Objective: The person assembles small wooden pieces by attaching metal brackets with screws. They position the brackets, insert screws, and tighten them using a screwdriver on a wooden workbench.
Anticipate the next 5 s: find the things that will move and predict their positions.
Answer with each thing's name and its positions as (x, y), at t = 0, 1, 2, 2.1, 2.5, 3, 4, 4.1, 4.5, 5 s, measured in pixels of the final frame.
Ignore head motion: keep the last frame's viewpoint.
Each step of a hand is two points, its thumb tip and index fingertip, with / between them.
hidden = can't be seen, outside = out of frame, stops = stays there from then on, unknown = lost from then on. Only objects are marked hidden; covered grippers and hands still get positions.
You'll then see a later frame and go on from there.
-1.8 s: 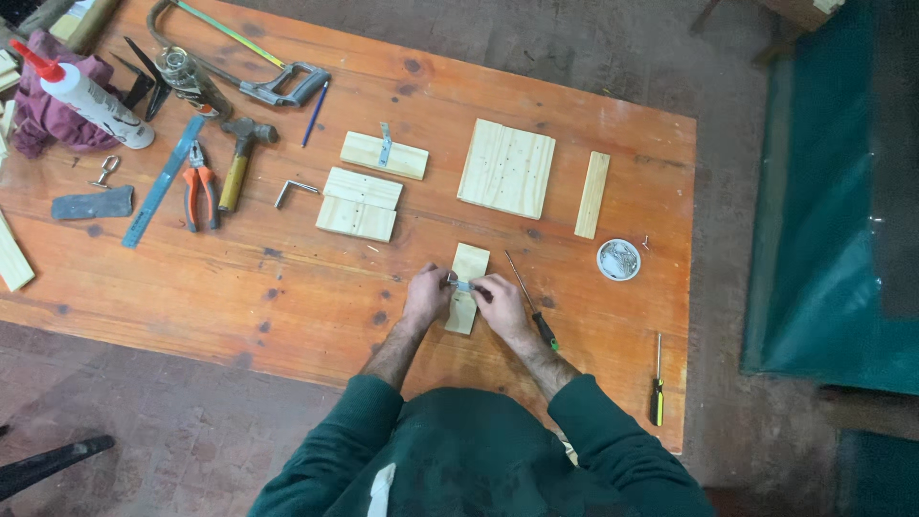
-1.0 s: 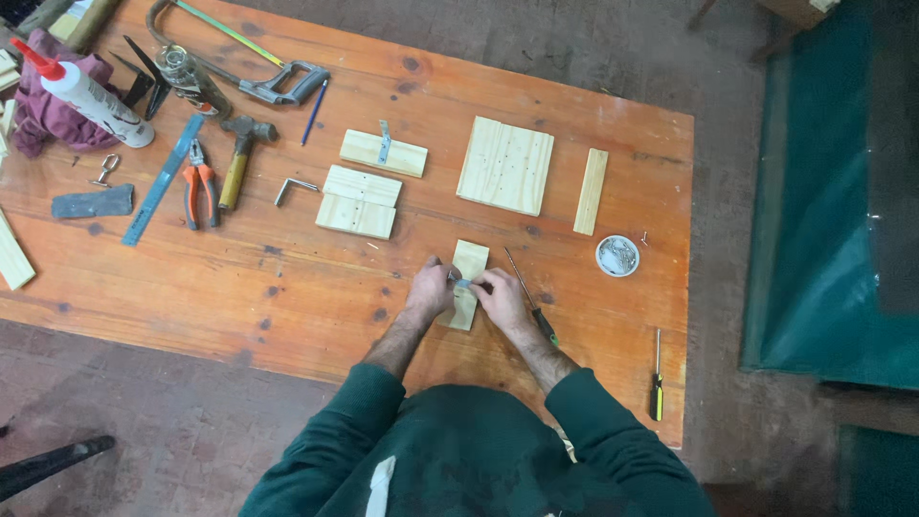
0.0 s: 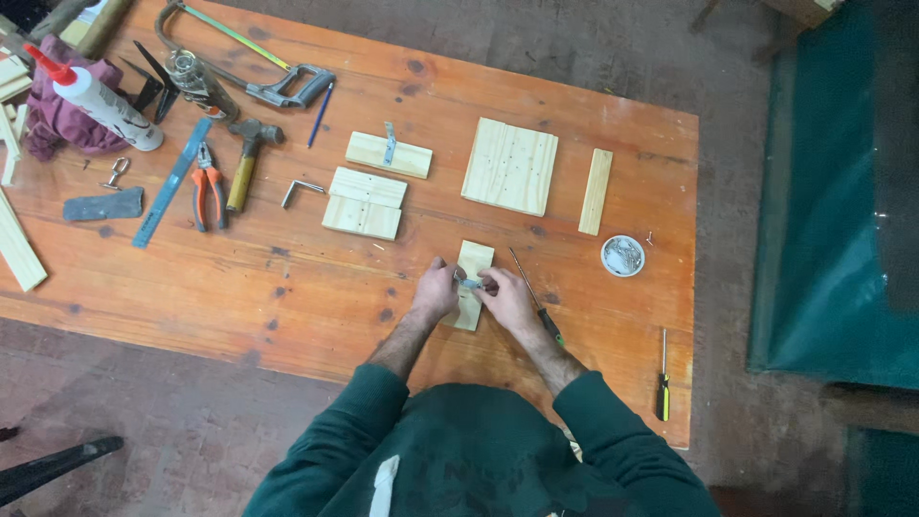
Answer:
screwdriver with black and green handle: (537, 300) (543, 304) (507, 288) (502, 290) (484, 290) (465, 293) (465, 289) stops
left hand: (454, 280)/(463, 276) (486, 288)/(478, 286) (469, 298)/(468, 291) (470, 298)/(469, 290) (470, 299)/(472, 292) (472, 300)/(473, 291) (472, 297)/(473, 293) (471, 297)/(472, 293) stops
right hand: (475, 289)/(478, 275) (546, 329)/(557, 321) (526, 298)/(524, 287) (518, 299)/(515, 288) (503, 299)/(497, 292) (474, 285)/(476, 283) (476, 275)/(481, 274) (478, 268)/(482, 271) (482, 282)/(483, 279) (481, 285)/(480, 284)

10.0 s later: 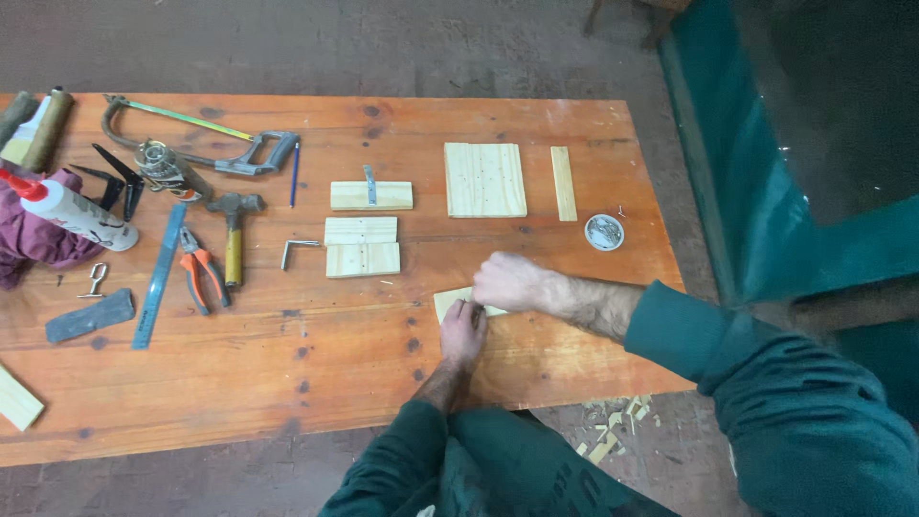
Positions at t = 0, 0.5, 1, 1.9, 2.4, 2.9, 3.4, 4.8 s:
screwdriver with black and green handle: (489, 298) (486, 298) (484, 299) (481, 300) (481, 300) (482, 300) (480, 310) (582, 305)
right hand: (493, 292)/(495, 297) (498, 292)/(496, 290) (490, 294)/(487, 294) (494, 304)/(491, 298) (486, 297)/(490, 305) (485, 283)/(487, 276) (494, 293)/(500, 301) (589, 321)/(590, 311)

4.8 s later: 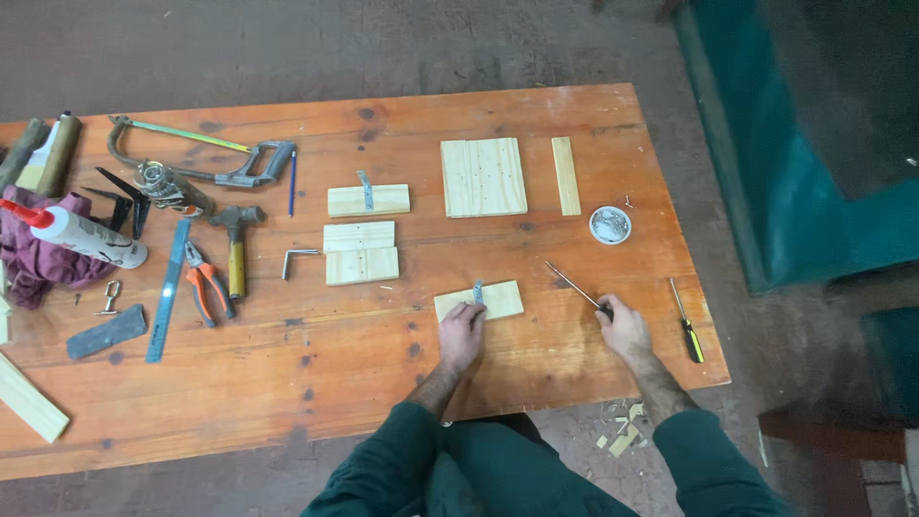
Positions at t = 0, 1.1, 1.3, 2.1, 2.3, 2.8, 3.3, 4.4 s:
small wooden slat with bracket: (480, 304) (469, 303) (468, 305) (470, 305) (468, 303) (468, 303) (470, 303) (379, 232)
metal angle bracket: (478, 294) (473, 295) (472, 297) (474, 297) (474, 298) (474, 298) (476, 299) (386, 225)
small wooden slat with pilot holes: (359, 236) (359, 236) (359, 236) (359, 236) (359, 236) (359, 236) (353, 229) (361, 265)
small wooden slat with pilot holes: (362, 266) (362, 266) (362, 266) (362, 266) (362, 266) (362, 266) (353, 260) (362, 301)
left hand: (484, 312)/(486, 309) (476, 326)/(478, 316) (475, 327)/(478, 315) (473, 340)/(478, 314) (461, 335)/(462, 311) (400, 266)/(361, 238) (394, 245)/(349, 225) (405, 282)/(359, 261)
right hand: (596, 313)/(597, 302) (491, 322)/(482, 289) (491, 323)/(481, 288) (492, 323)/(480, 285) (491, 323)/(482, 285) (491, 321)/(483, 284) (492, 325)/(483, 284) (401, 249)/(396, 214)

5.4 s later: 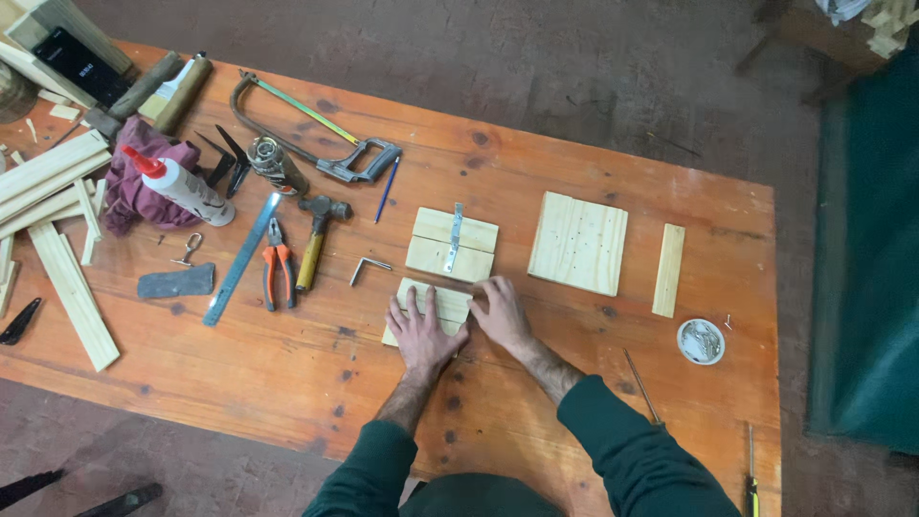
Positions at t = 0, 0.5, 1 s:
small wooden slat with pilot holes: (434, 300) (434, 297) (495, 313)
left hand: (468, 328)/(432, 288) (414, 311)/(395, 290) (460, 321)/(450, 301)
right hand: (468, 304)/(475, 286) (460, 313)/(472, 293) (521, 324)/(536, 302)

